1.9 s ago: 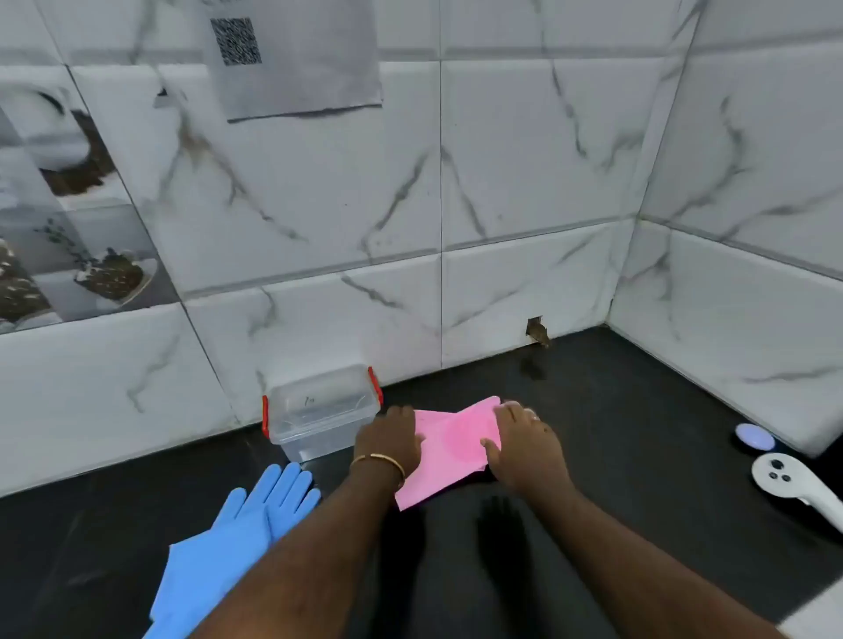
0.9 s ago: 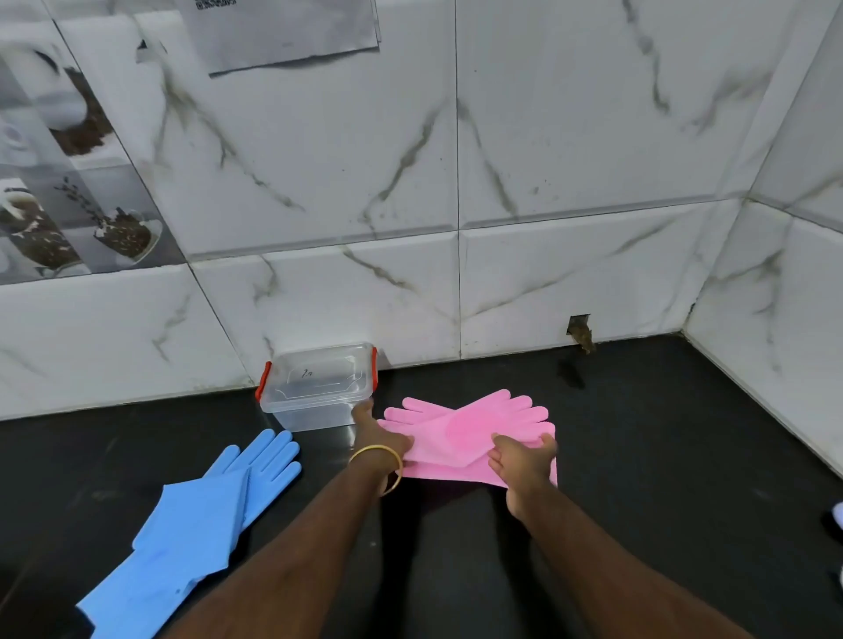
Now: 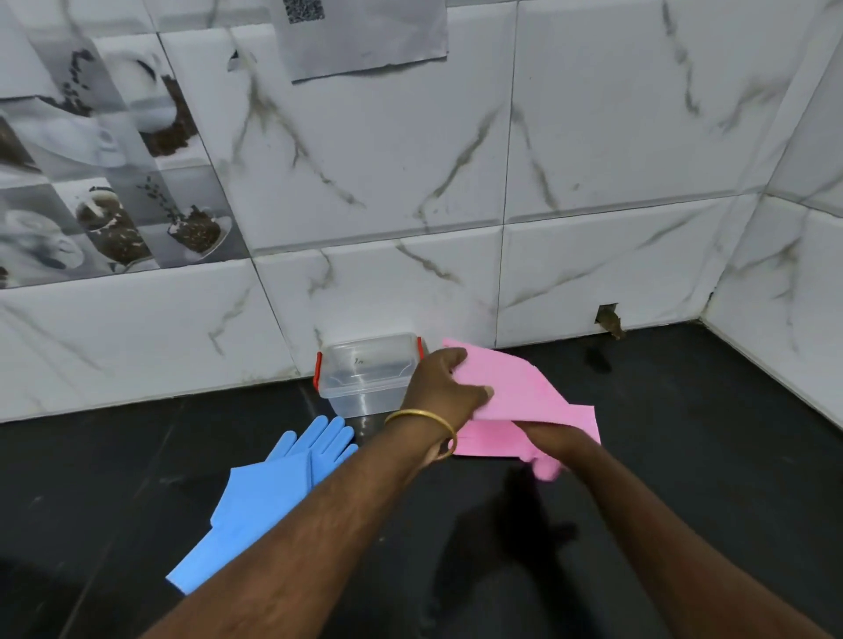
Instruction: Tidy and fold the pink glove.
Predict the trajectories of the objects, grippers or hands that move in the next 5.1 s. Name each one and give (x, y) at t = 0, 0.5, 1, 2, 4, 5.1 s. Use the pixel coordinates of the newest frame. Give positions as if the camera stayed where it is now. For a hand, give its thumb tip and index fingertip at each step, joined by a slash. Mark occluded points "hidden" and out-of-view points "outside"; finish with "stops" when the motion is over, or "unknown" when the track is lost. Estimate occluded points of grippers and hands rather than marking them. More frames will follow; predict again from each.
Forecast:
pink silicone glove: (514, 389) (489, 511) (463, 536) (485, 531) outside outside
pink silicone glove: (503, 440) (503, 440) (503, 440) (509, 421) (471, 355) (460, 533)
left hand: (493, 392)/(462, 353) (427, 534)/(409, 479) (392, 569)/(381, 512) (473, 536)/(461, 517) (434, 322)/(433, 302) (383, 581)/(372, 504)
right hand: (505, 416)/(509, 415) (574, 491)/(547, 471) (637, 496)/(562, 475) (566, 436)/(574, 431) (429, 342)/(456, 328) (553, 477)/(528, 477)

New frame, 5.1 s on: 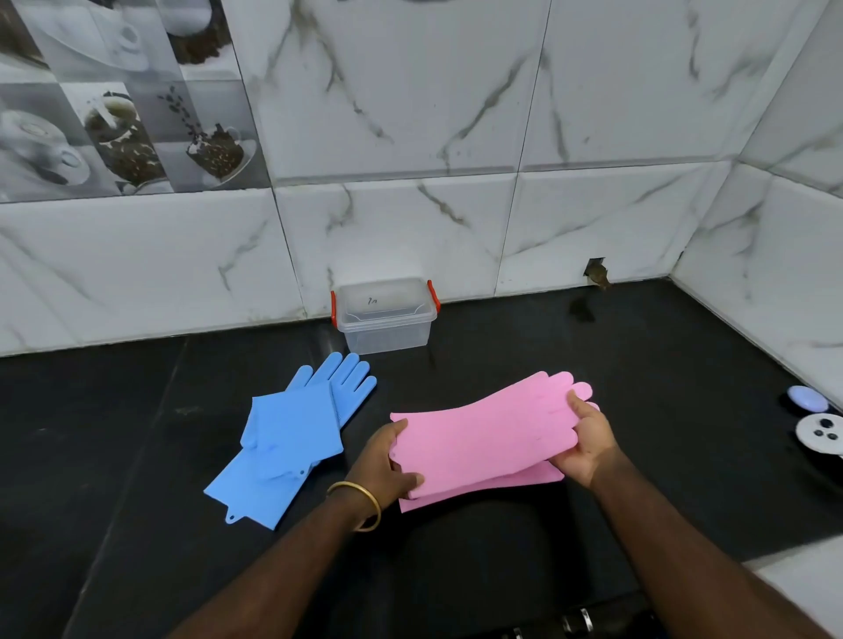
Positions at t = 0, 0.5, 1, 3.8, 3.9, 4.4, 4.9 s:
pink silicone glove: (507, 482) (507, 482) hidden (619, 347) (620, 335) (585, 338) (593, 314)
pink silicone glove: (490, 436) (484, 448) (484, 451) (578, 369) (576, 357) (551, 358) (568, 332)
left hand: (420, 479)/(403, 420) (415, 492)/(395, 431) (409, 460)/(377, 423) (536, 347)/(594, 390) (507, 333)/(574, 364) (540, 366)/(532, 361) (552, 357)/(536, 331)
right hand: (565, 392)/(541, 394) (554, 403)/(535, 408) (570, 427)/(593, 412) (553, 365)/(543, 360) (562, 348)/(555, 341) (596, 323)/(557, 389) (586, 334)/(581, 307)

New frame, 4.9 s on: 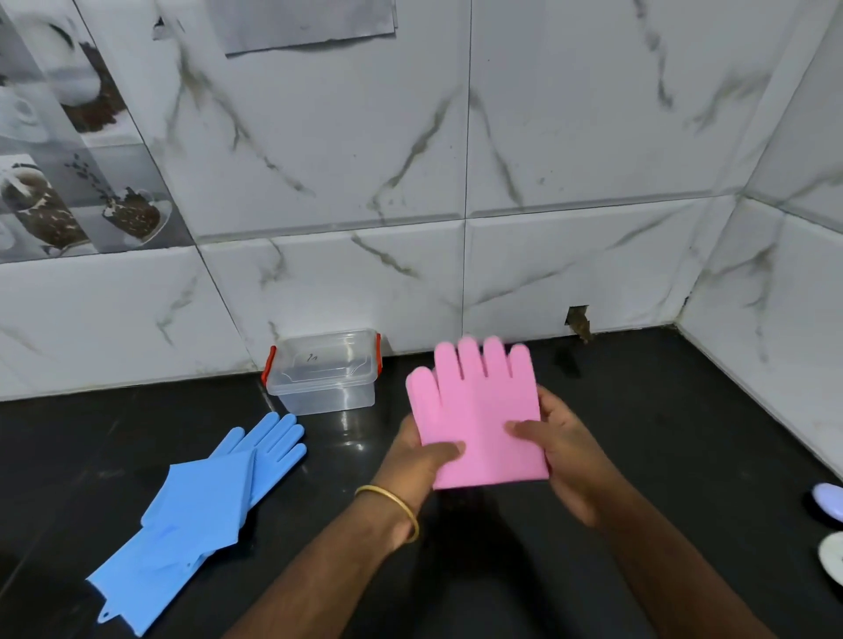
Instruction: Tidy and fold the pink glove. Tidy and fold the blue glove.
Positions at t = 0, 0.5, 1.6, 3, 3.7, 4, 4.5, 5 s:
pink silicone glove: (479, 419) (490, 476) (438, 486) stops
pink silicone glove: (479, 424) (488, 481) (460, 489) stops
blue silicone glove: (198, 509) (198, 509) (198, 509) (199, 458) (256, 447) (215, 392) (216, 427) (276, 500)
left hand: (461, 453)/(451, 416) (465, 520)/(460, 498) (273, 486)/(258, 484) (163, 508)/(138, 513) (196, 508)/(217, 500) (301, 578)/(350, 550) (223, 412)/(252, 395) (195, 482)/(224, 470)
right hand: (503, 426)/(506, 389) (520, 480)/(520, 452) (337, 445)/(377, 420) (244, 383)/(246, 393) (288, 365)/(281, 373) (247, 319)/(232, 329) (324, 357)/(301, 361) (398, 477)/(395, 473)

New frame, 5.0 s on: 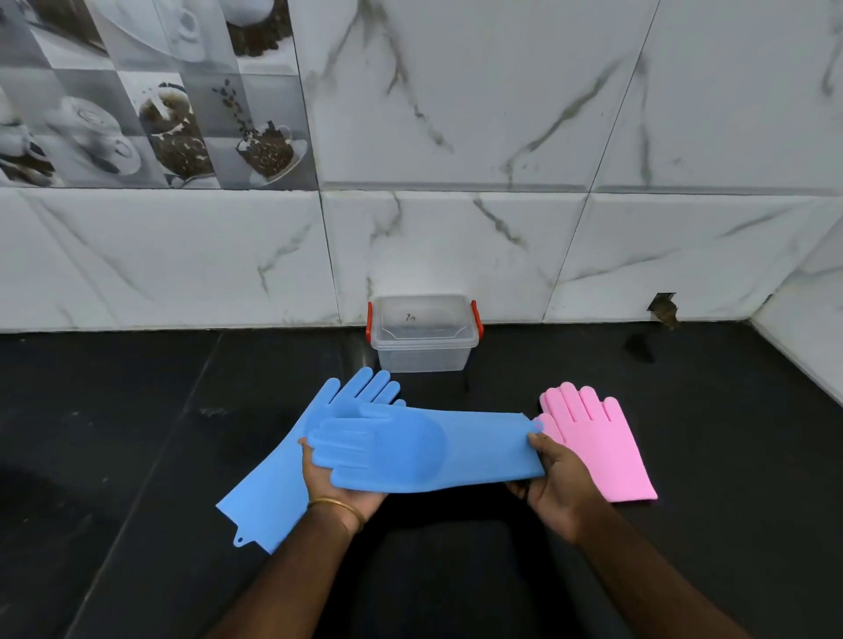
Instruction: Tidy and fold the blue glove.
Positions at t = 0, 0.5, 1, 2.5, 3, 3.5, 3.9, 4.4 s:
blue silicone glove: (421, 448) (433, 473) (424, 475) (447, 508) stops
blue silicone glove: (290, 474) (290, 474) (310, 462) (326, 303) (435, 370) (433, 441) (441, 467) (436, 469)
left hand: (325, 425)/(356, 416) (334, 421)/(369, 447) (267, 490)/(248, 488) (444, 338)/(456, 336) unknown
right hand: (524, 438)/(513, 434) (531, 456)/(526, 457) (520, 476)/(531, 455) (376, 241)/(370, 244) (512, 320)/(494, 323) (515, 411)/(501, 410) (514, 438)/(502, 437) (511, 438)/(512, 436)

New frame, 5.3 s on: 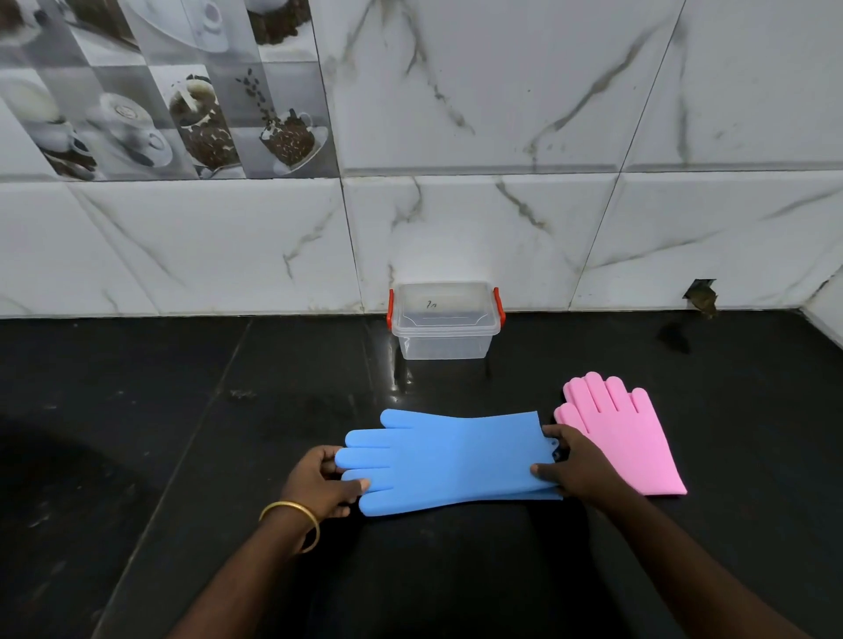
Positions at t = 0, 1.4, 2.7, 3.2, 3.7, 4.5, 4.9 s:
blue silicone glove: (527, 497) (451, 471) (425, 435) (412, 461) (418, 457) (408, 428) (350, 446)
blue silicone glove: (445, 461) (447, 459) (421, 434) (403, 463) (412, 460) (408, 431) (346, 449)
left hand: (368, 488)/(350, 462) (513, 492)/(516, 481) (434, 416)/(420, 439) (396, 459)/(391, 447) (397, 460)/(390, 443) (395, 428)/(390, 414) (322, 454)/(337, 432)
right hand: (530, 469)/(544, 431) (547, 485)/(560, 470) (421, 454)/(428, 448) (443, 445)/(465, 437) (438, 449)/(444, 448) (452, 411)/(436, 449) (386, 449)/(384, 453)

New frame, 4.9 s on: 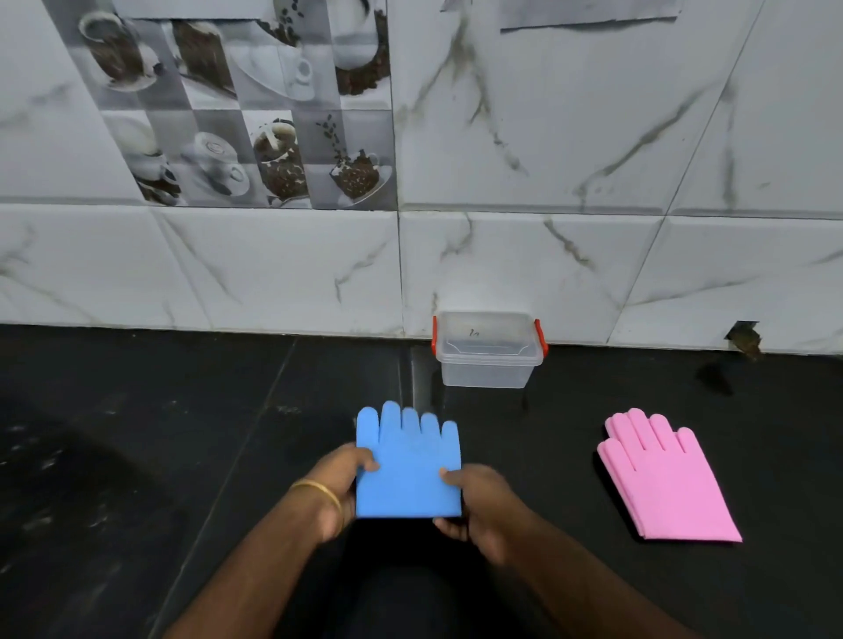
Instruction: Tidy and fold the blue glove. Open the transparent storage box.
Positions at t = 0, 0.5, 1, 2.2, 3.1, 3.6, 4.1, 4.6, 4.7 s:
blue silicone glove: (408, 466) (379, 465) (379, 469) (376, 460) stops
blue silicone glove: (408, 469) (379, 467) (379, 472) (376, 462) stops
transparent storage box with red latches: (489, 349) (489, 349) (489, 349) (494, 343) (500, 391) (520, 454) (521, 467) stops
left hand: (377, 474)/(389, 452) (343, 478)/(349, 463) (345, 482)/(342, 470) (485, 336)/(454, 307) (498, 385)/(457, 353) (523, 456)/(472, 408) (477, 445)/(448, 418) (459, 433)/(458, 446) (455, 435)/(458, 452)
right hand: (439, 473)/(434, 477) (403, 480)/(410, 470) (409, 485)/(424, 471) (511, 336)/(544, 310) (513, 386)/(547, 358) (534, 462)/(567, 427) (518, 450)/(536, 410) (483, 451)/(499, 404) (483, 451)/(499, 403)

